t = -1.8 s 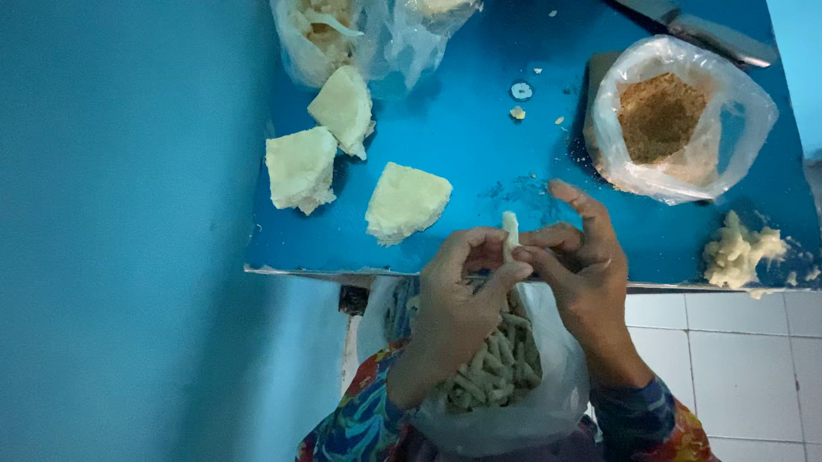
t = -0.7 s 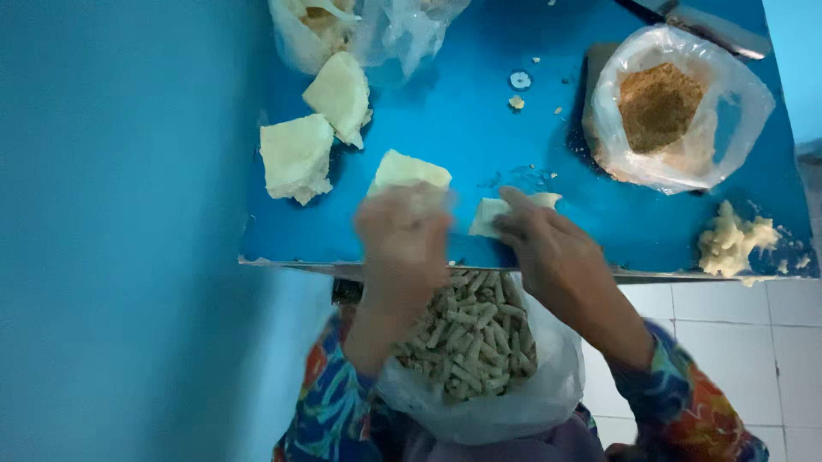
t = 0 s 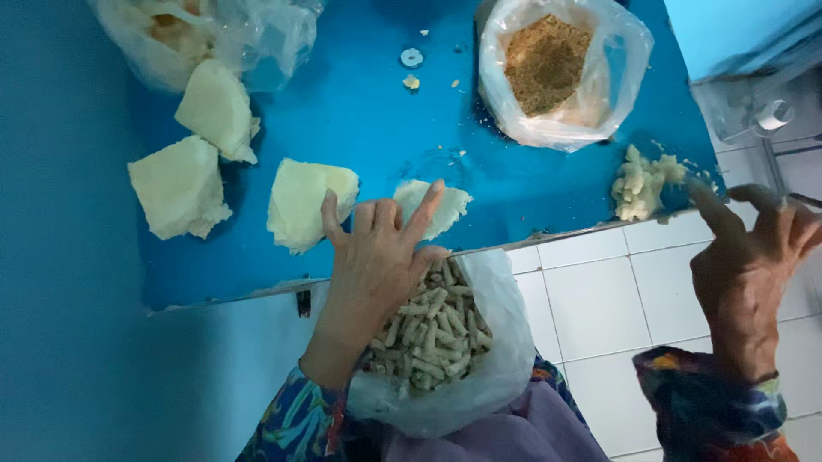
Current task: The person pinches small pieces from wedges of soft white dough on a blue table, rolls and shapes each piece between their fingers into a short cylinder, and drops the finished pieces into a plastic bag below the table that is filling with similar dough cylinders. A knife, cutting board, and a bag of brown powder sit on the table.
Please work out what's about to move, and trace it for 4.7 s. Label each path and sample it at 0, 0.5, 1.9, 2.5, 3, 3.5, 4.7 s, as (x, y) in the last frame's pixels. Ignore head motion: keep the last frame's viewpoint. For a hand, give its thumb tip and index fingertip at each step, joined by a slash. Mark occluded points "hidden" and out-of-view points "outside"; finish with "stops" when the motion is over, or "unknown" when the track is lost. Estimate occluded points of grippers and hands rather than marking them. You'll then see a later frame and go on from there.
left hand: (442, 252)/(433, 200) (421, 259)/(420, 233) (422, 258)/(421, 238) (410, 249)/(406, 232) (412, 248)/(407, 233) (408, 243)/(402, 231) (404, 230)/(395, 215)
right hand: (750, 240)/(699, 213) (725, 223)/(688, 211) (464, 220)/(424, 205) (548, 152)/(544, 106) (581, 102)/(623, 57) (584, 121)/(609, 85) (453, 219)/(417, 182)

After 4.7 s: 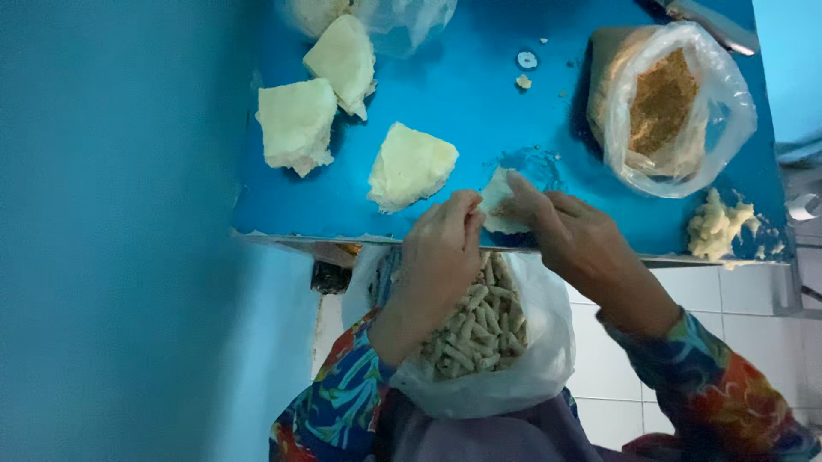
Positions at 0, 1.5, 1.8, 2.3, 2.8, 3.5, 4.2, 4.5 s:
thin white dough wrapper: (503, 203) (502, 188) (505, 184) (499, 180) (502, 202) (495, 221) hidden hidden
thin white dough wrapper: hidden hidden hidden hidden hidden hidden (486, 180) (490, 216)
left hand: (482, 217)/(476, 202) (487, 222)/(498, 204) (484, 206)/(495, 199) (474, 213)/(486, 195) (498, 248)/(479, 215) (391, 163)/(376, 144) (465, 168)/(469, 144) (460, 213)/(464, 185)
right hand: (530, 218)/(515, 173) (528, 209)/(516, 133) (523, 208)/(513, 134) (519, 203)/(511, 140) (540, 230)/(520, 188) (523, 224)/(498, 149) (508, 177)/(528, 92) (571, 190)/(609, 110)

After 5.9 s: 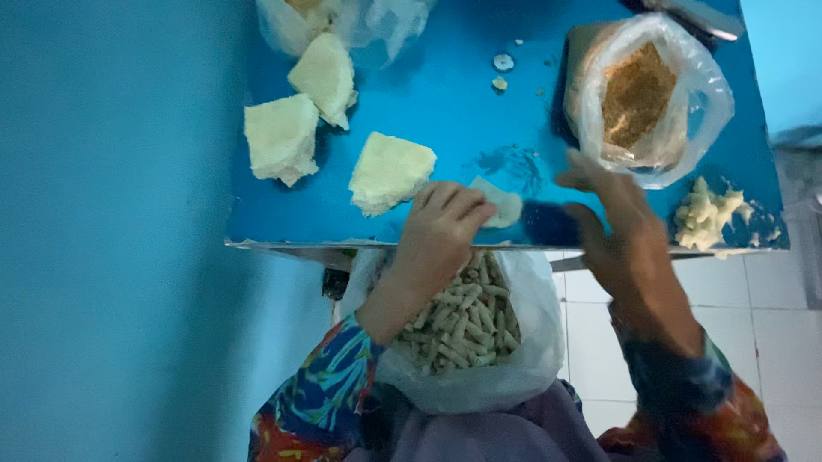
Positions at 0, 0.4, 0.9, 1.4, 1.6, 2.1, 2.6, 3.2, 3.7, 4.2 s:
thin white dough wrapper: (497, 205) (494, 220) (491, 222) (492, 223) (495, 220) (494, 220) (494, 225) (497, 228) (468, 228) (488, 231)
left hand: (473, 219)/(487, 205) (468, 241)/(481, 226) (470, 255)/(477, 241) (477, 259)/(480, 243) (479, 258)/(481, 242) (479, 253)/(478, 243) (475, 254)/(477, 238) (477, 264)/(475, 254) (465, 257)/(472, 249) (475, 259)/(470, 255)
right hand: (575, 211)/(581, 163) (793, 262)/(746, 233) (719, 248)/(677, 226) (513, 209)/(482, 187) (521, 206)/(508, 191) (539, 216)/(511, 197) (636, 134)/(646, 108) (642, 97)/(669, 52) (479, 241)/(474, 215) (513, 262)/(498, 214)

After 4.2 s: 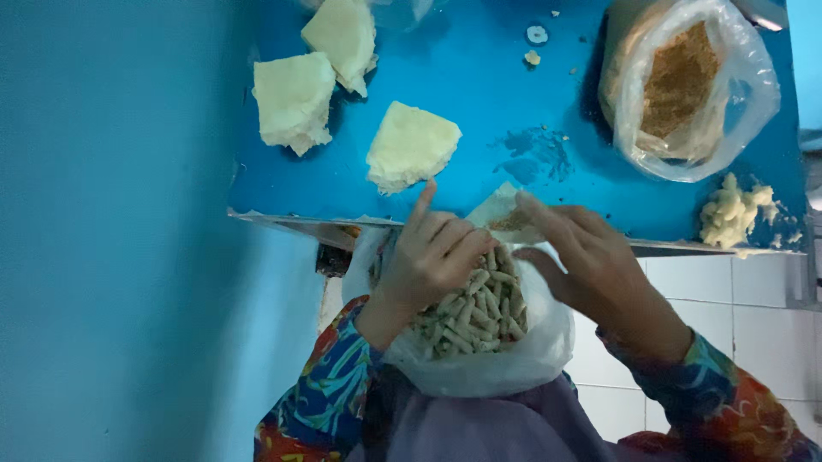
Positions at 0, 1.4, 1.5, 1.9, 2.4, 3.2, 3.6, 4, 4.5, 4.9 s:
thin white dough wrapper: (506, 216) (503, 198) (503, 198) (504, 197) (505, 192) (501, 197) (502, 196) hidden hidden hidden
thin white dough wrapper: hidden hidden hidden hidden hidden hidden hidden (398, 146) (421, 128) (530, 125)
left hand: (489, 243)/(485, 240) (487, 224)/(498, 212) (492, 223)/(501, 209) (489, 214)/(498, 212) (486, 215)/(496, 204) (523, 234)/(503, 170) (406, 175)/(385, 135) (396, 167)/(369, 127) (427, 142)/(383, 103) (441, 152)/(421, 121)
right hand: (530, 249)/(521, 199) (516, 224)/(527, 135) (519, 227)/(517, 146) (517, 224)/(513, 161) (525, 226)/(514, 163) (535, 234)/(514, 179) (530, 211)/(514, 139) (426, 163)/(398, 87) (442, 112)/(443, 54) (548, 96)/(556, 47)

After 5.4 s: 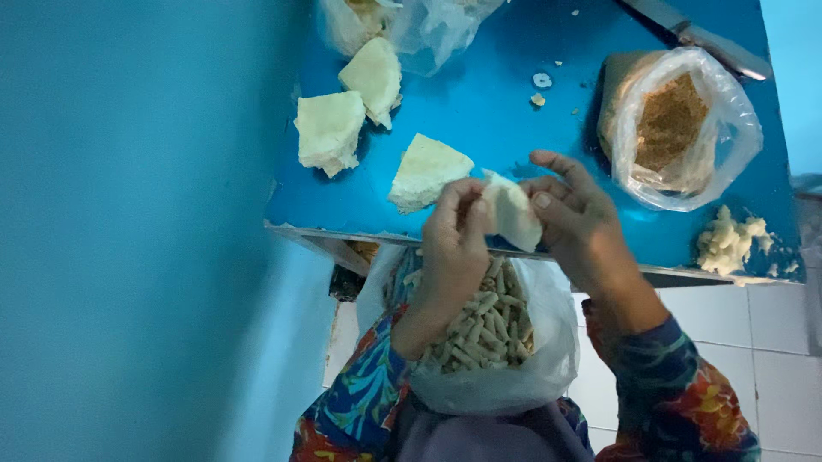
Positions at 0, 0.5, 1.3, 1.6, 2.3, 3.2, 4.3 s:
thin white dough wrapper: (511, 212) (591, 157) (523, 224) stops
left hand: (485, 200)/(488, 190) (418, 149)/(421, 146) (494, 258)/(502, 242) (496, 261)/(503, 236) (502, 263)/(507, 243) (503, 249)/(482, 222) (496, 230)/(487, 229)
right hand: (536, 200)/(538, 156) (607, 164)/(637, 111) (814, 312)/(770, 273) (818, 308)/(788, 278) (547, 212)/(517, 185) (632, 141)/(658, 90) (571, 229)/(583, 178)

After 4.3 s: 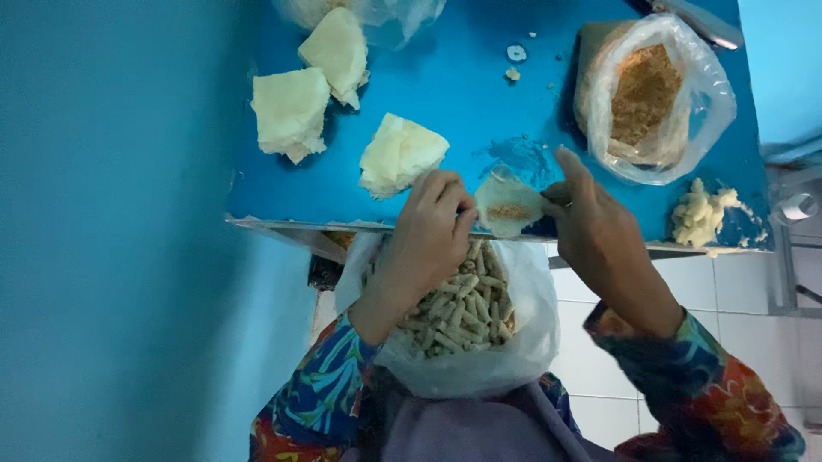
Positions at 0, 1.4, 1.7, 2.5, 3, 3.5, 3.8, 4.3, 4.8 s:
thin white dough wrapper: (507, 205) (500, 189) (501, 185) (501, 187) (498, 172) (497, 161) hidden hidden hidden
thin white dough wrapper: hidden hidden hidden hidden hidden hidden (407, 142) (504, 181) (518, 185)
left hand: (474, 212)/(465, 212) (484, 225)/(490, 208) (482, 199)/(486, 196) (478, 219)/(483, 208) (504, 194)/(489, 141) (391, 150)/(377, 130) (387, 144)/(378, 147) (486, 185)/(480, 172) (495, 196)/(494, 191)
right hand: (549, 208)/(560, 155) (520, 206)/(510, 146) (524, 197)/(511, 142) (522, 204)/(517, 147) (534, 205)/(508, 145) (519, 169)/(514, 99) (528, 237)/(504, 153) (531, 179)/(554, 102) (536, 163)/(552, 89)

